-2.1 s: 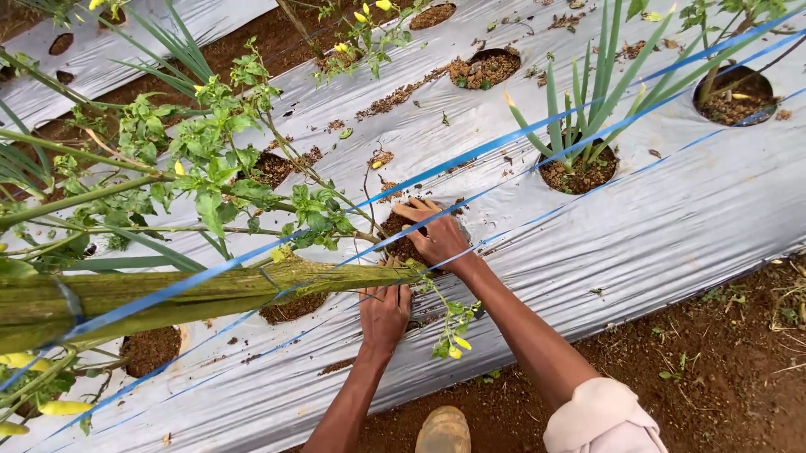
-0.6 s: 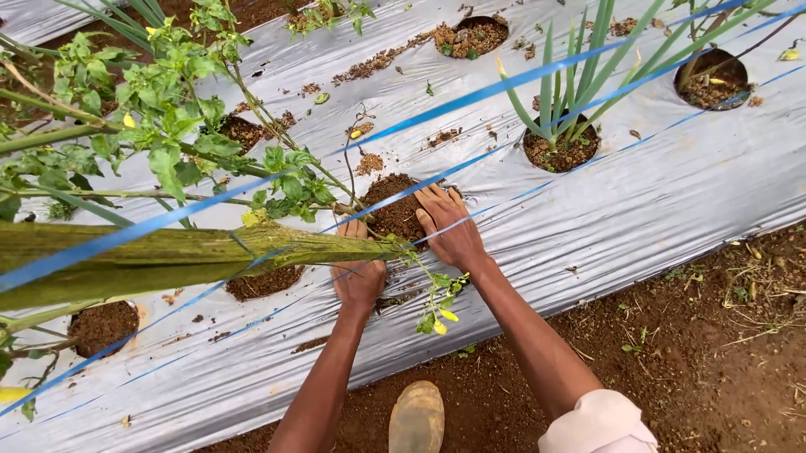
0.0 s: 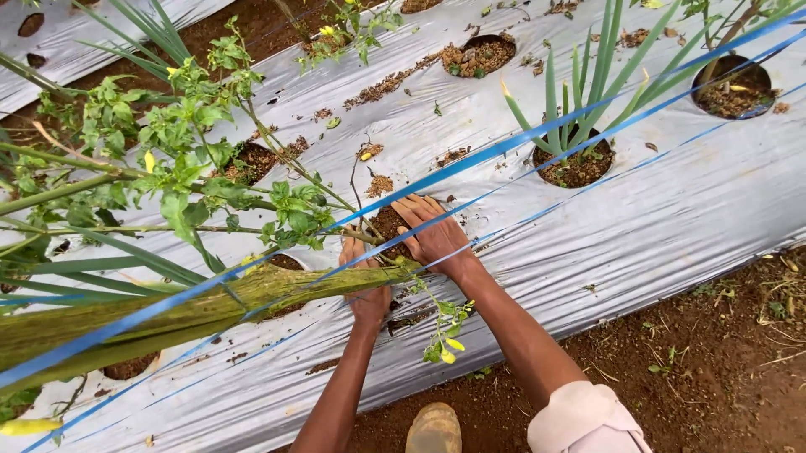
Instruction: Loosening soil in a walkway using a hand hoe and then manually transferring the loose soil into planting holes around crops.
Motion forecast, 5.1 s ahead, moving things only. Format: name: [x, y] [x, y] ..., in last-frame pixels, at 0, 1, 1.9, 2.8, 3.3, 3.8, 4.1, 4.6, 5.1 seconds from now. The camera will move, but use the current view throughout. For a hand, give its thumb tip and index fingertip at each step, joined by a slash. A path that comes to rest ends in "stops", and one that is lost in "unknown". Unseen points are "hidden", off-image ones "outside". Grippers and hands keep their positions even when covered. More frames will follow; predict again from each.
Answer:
loose brown soil: [392, 230] [393, 232] [415, 229] stops
left hand: [370, 255]/[364, 238] [381, 258]/[368, 227] [395, 251]/[369, 230] [414, 281]/[401, 288] [417, 278]/[407, 291] [413, 284]/[404, 288] [433, 295]/[407, 284] [426, 301]/[404, 274] [430, 311]/[408, 278]
right hand: [397, 229]/[395, 210] [402, 223]/[390, 210] [457, 237]/[454, 218] [446, 248]/[443, 232] [463, 261]/[459, 241] [435, 273]/[410, 247] [445, 257]/[430, 222] [441, 276]/[444, 229] [434, 277]/[443, 245]

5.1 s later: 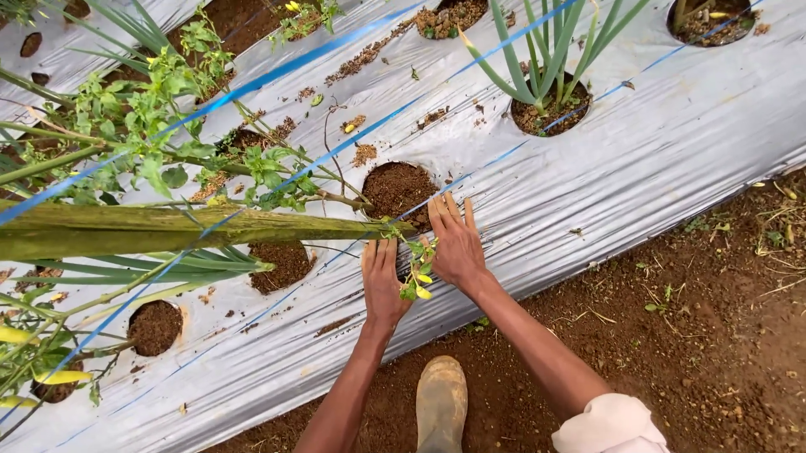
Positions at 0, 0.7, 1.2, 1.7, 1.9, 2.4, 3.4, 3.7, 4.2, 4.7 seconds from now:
left hand: [420, 271]/[397, 243] [402, 250]/[391, 239] [409, 251]/[401, 239] [407, 260]/[398, 243] [401, 256]/[399, 244] [400, 252]/[397, 251] [393, 233]/[398, 203] [401, 246]/[392, 264] [375, 240]/[356, 208] [380, 234]/[377, 214]
right hand: [421, 239]/[428, 207] [430, 236]/[425, 226] [431, 228]/[425, 221] [423, 208]/[415, 180] [426, 219]/[411, 198] [429, 237]/[414, 219] [405, 218]/[393, 195] [402, 211]/[388, 195] [400, 206]/[382, 189] [379, 197]/[365, 190]

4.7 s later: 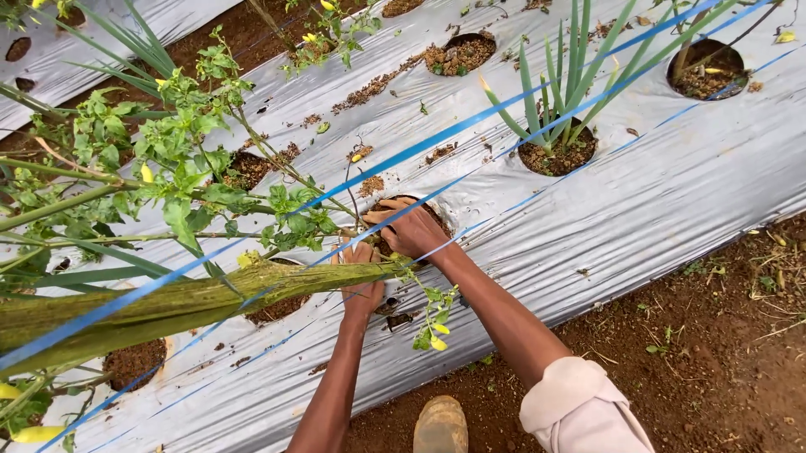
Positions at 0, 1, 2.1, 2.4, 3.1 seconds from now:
left hand: [379, 265]/[377, 244] [378, 245]/[360, 230] [402, 235]/[379, 221] [391, 238]/[363, 234] [406, 294]/[385, 269]
right hand: [383, 229]/[369, 221] [409, 220]/[396, 202] [385, 227]/[370, 213] [393, 213]/[380, 200] [463, 226]/[457, 208]

